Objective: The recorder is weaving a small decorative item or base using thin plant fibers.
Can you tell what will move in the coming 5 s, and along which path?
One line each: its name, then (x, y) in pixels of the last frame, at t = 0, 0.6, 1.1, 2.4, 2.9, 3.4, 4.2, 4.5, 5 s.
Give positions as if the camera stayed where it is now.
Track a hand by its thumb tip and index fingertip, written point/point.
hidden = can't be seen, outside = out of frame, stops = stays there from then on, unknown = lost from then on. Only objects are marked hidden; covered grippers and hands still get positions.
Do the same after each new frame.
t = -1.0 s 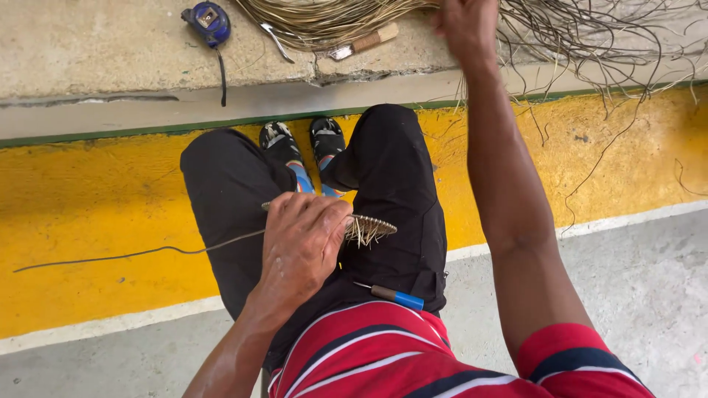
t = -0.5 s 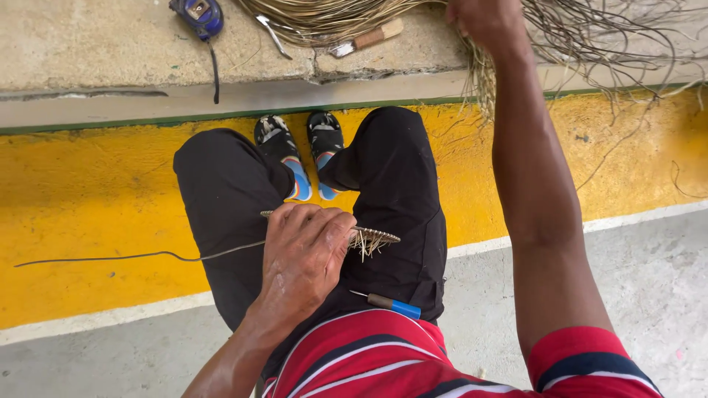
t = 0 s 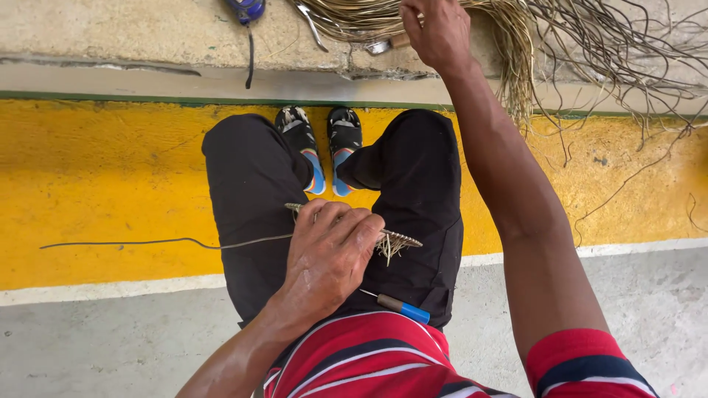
round woven fiber base: (354, 227) (345, 228) (351, 226) (371, 224) (371, 222) (362, 221) (368, 222) stops
bundle of straw-colored plant fibers: (387, 15) (423, 16) stops
single pale fiber strand: hidden hidden hidden (462, 38) (388, 100) (380, 119) (364, 156) (412, 153) (434, 193)
left hand: (376, 238)/(378, 220) (373, 240)/(375, 224) (381, 234)/(380, 219) (391, 232)/(393, 216) (390, 228)/(393, 214) (390, 222)/(394, 202) (402, 211)/(404, 189) (400, 210)/(400, 191) (402, 200)/(404, 160)
right hand: (404, 11)/(407, 9) (384, 20)/(389, 18) (410, 95)/(407, 85) (491, 34)/(479, 43) (406, 124)/(403, 122) unknown

